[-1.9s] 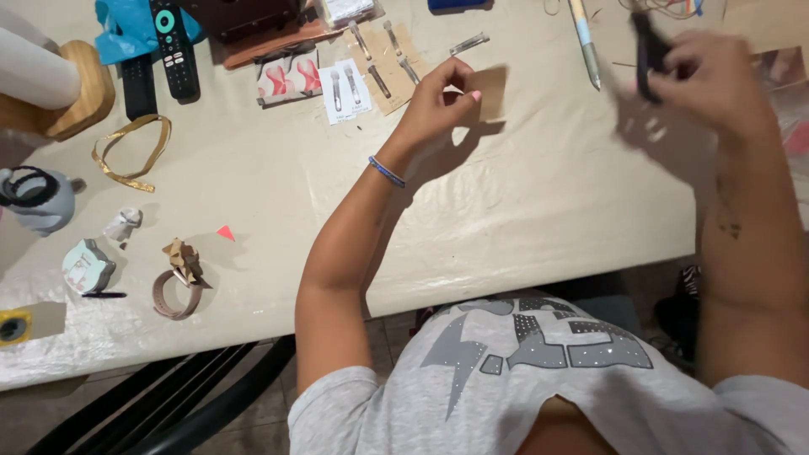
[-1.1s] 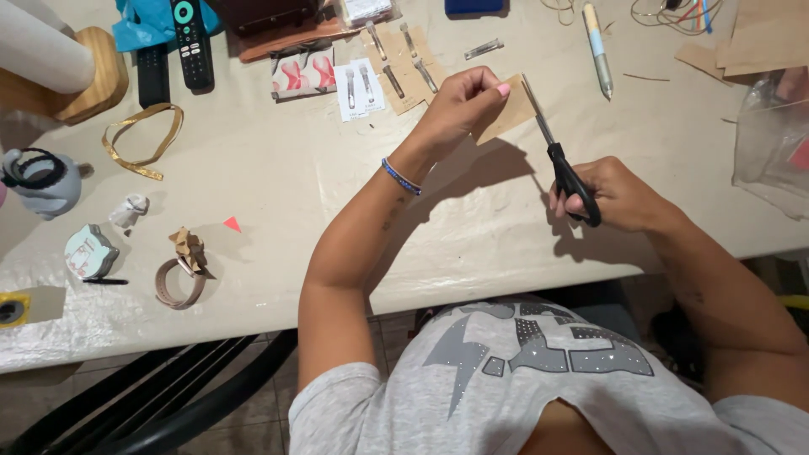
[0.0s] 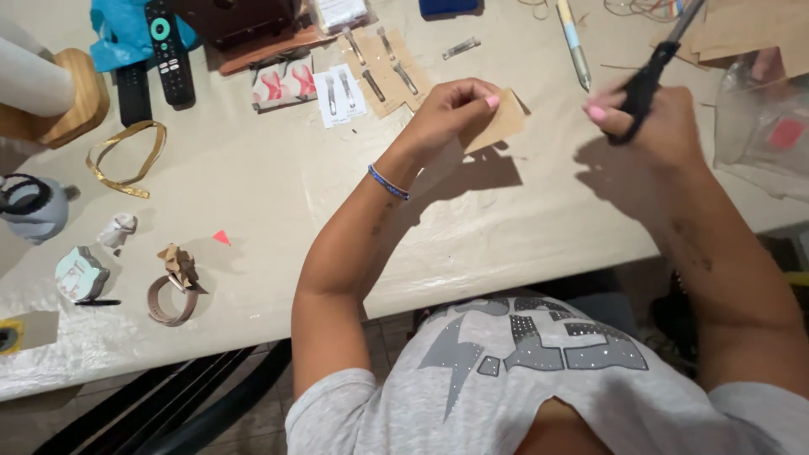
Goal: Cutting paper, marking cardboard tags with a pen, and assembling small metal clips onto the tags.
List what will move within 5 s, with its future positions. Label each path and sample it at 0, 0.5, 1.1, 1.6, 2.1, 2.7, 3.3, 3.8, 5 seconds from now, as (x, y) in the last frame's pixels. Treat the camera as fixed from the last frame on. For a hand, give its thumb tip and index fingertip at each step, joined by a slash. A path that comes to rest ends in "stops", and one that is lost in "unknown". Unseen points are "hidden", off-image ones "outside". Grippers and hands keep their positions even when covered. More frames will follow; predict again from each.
black-handled scissors: (662, 57) (663, 26) (673, 19) (683, 24) stops
small brown cardboard tag: (501, 120) (499, 117) (488, 119) (472, 110) (481, 107) (472, 90) stops
pastel blue and cream pen: (573, 42) (573, 42) (573, 42) (573, 42) (573, 42) (552, 17) (475, 61) (508, 55) (508, 61)
left hand: (496, 99)/(489, 114) (496, 97)/(493, 109) (480, 105)/(471, 100) (464, 105)/(453, 85) (471, 107)/(466, 87) (470, 157)/(465, 121) (473, 150)/(469, 115) (471, 152)/(470, 120) (473, 153)/(473, 120)
right hand: (588, 110)/(596, 110) (627, 21)/(643, 21) (664, 26)/(687, 33) (504, 125)/(515, 98) (663, 82)/(686, 24) (552, 34)/(554, 37) (461, 38)/(458, 15) (468, 97)/(477, 90) (472, 96)/(481, 94)

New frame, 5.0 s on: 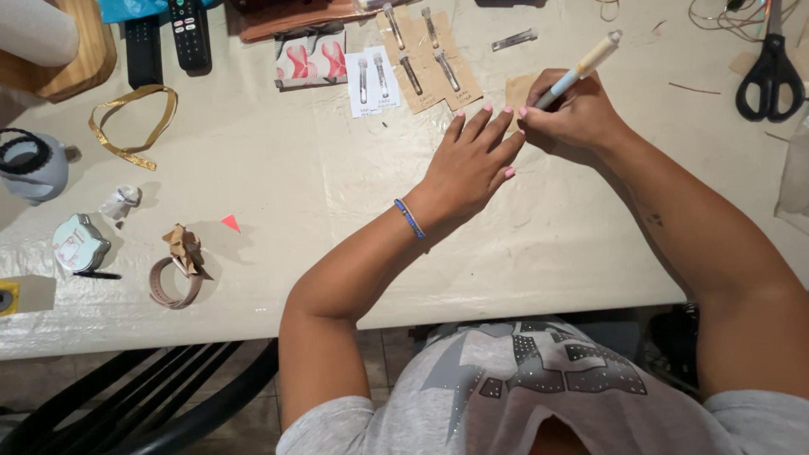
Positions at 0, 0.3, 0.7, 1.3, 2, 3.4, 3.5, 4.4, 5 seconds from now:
pastel blue and cream pen: (571, 77) (573, 75) (571, 76) (575, 72) (571, 74) (569, 78) (568, 78) (627, 54) (687, 48)
left hand: (514, 171)/(519, 135) (514, 170)/(519, 134) (514, 170)/(520, 134) (515, 170)/(519, 135) (516, 170)/(521, 133) (515, 170)/(512, 133) (515, 171)/(512, 134) (518, 167)/(515, 128) outside
right hand: (522, 108)/(533, 108) (524, 109)/(534, 109) (525, 109)/(534, 109) (529, 108)/(537, 108) (529, 107)/(538, 108) (524, 111)/(538, 111) (526, 111)/(538, 111) (597, 18)/outside outside

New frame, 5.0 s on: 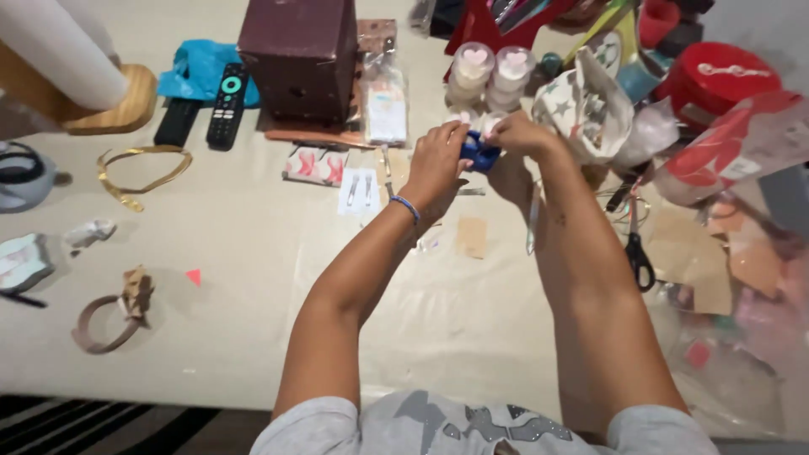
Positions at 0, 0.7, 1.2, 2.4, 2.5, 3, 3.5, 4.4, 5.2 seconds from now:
silver metal hair clip: (471, 191) (471, 191) (471, 191) (477, 228) stops
left hand: (470, 162)/(470, 129) (477, 156)/(478, 131) (477, 160)/(478, 134) (461, 245)/(461, 245) (467, 248)/(465, 248) (470, 249)/(474, 243) (472, 250)/(477, 242) stops
right hand: (486, 139)/(489, 141) (518, 149)/(521, 144) (513, 160)/(518, 163) (481, 216)/(485, 186) (479, 218)/(483, 184) (475, 219)/(481, 185) (491, 207)/(493, 211) (474, 216)/(494, 194) (483, 219)/(488, 194)

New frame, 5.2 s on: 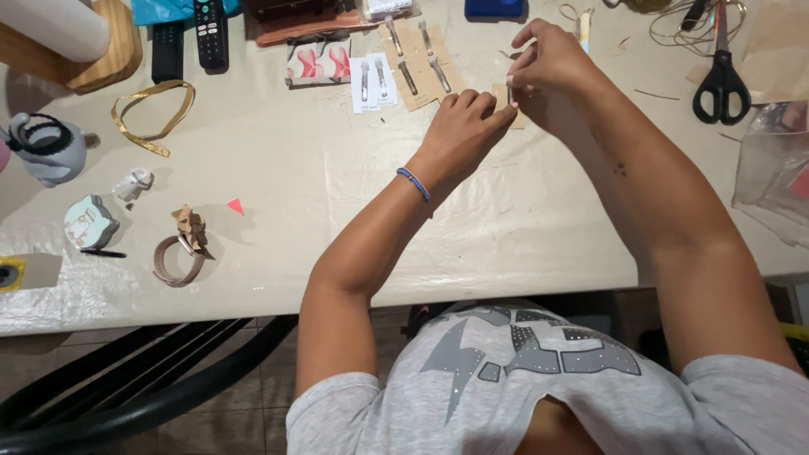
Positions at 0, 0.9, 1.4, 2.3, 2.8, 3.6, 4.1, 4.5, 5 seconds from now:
small brown cardboard tag: (509, 105) (509, 105) (509, 105) (509, 105) (509, 105) (509, 105) (509, 105) (517, 117) (540, 114)
silver metal hair clip: (511, 95) (510, 94) (509, 94) (506, 93) (508, 101) (508, 101) (508, 101) (518, 105) (531, 110)
left hand: (497, 124)/(512, 107) (498, 125)/(513, 109) (503, 124)/(512, 110) (501, 122)/(510, 107) (489, 125)/(498, 106) (530, 136)/(509, 127) (483, 86)/(491, 69) (509, 111)/(507, 79) (536, 104)/(535, 86)
right hand: (511, 82)/(514, 49) (515, 88)/(519, 99) (506, 96)/(522, 103) (508, 105)/(551, 97) (515, 101)/(562, 84) (555, 159)/(574, 158) (559, 155)/(568, 148) (551, 160)/(566, 147) (565, 127)/(573, 104)

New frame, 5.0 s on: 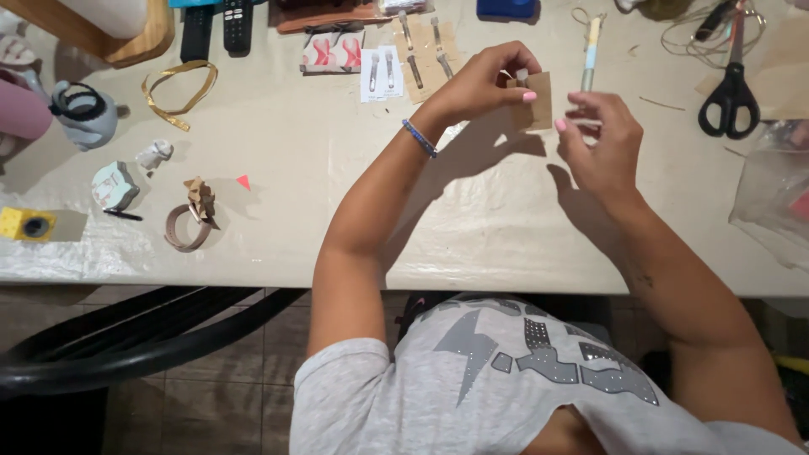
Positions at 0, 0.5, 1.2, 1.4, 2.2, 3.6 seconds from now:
small brown cardboard tag: (532, 102) (550, 111) (557, 121) (561, 119) (468, 26) (464, 17)
silver metal hair clip: (530, 101) (550, 112) (557, 120) (560, 117) (467, 24) (463, 13)
left hand: (535, 96)/(534, 77) (554, 104)/(548, 86) (565, 113)/(557, 98) (565, 104)/(561, 96) (466, 2)/outside (529, 136)/(534, 103)
right hand: (560, 119)/(570, 97) (566, 112)/(576, 92) (573, 106)/(573, 110) (577, 107)/(575, 118) (550, 137)/(559, 104) (537, 148)/(553, 118)

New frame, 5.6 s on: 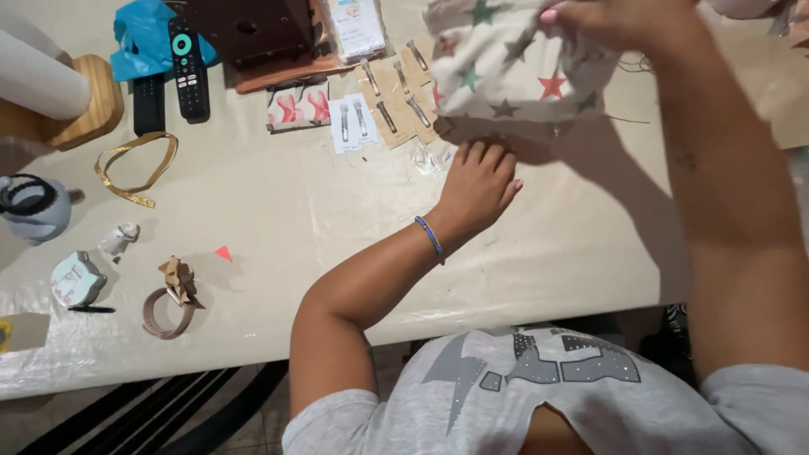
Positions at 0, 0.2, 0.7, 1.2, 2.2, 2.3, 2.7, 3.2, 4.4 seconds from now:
star-patterned fabric pouch: (518, 61) (500, 35) (515, 82) (518, 75) (509, 76) (509, 77) (510, 73) (508, 70) (513, 90)
left hand: (523, 182)/(509, 161) (519, 178)/(522, 151) (486, 151)/(492, 141) (468, 143)/(474, 131) (480, 139)/(486, 128) (478, 140)/(483, 130) (489, 141)/(488, 126) (492, 141)/(496, 131) (491, 142)/(488, 138)
right hand: (548, 16)/(558, 35) (555, 51)/(557, 59) (571, 64)/(557, 21) unknown

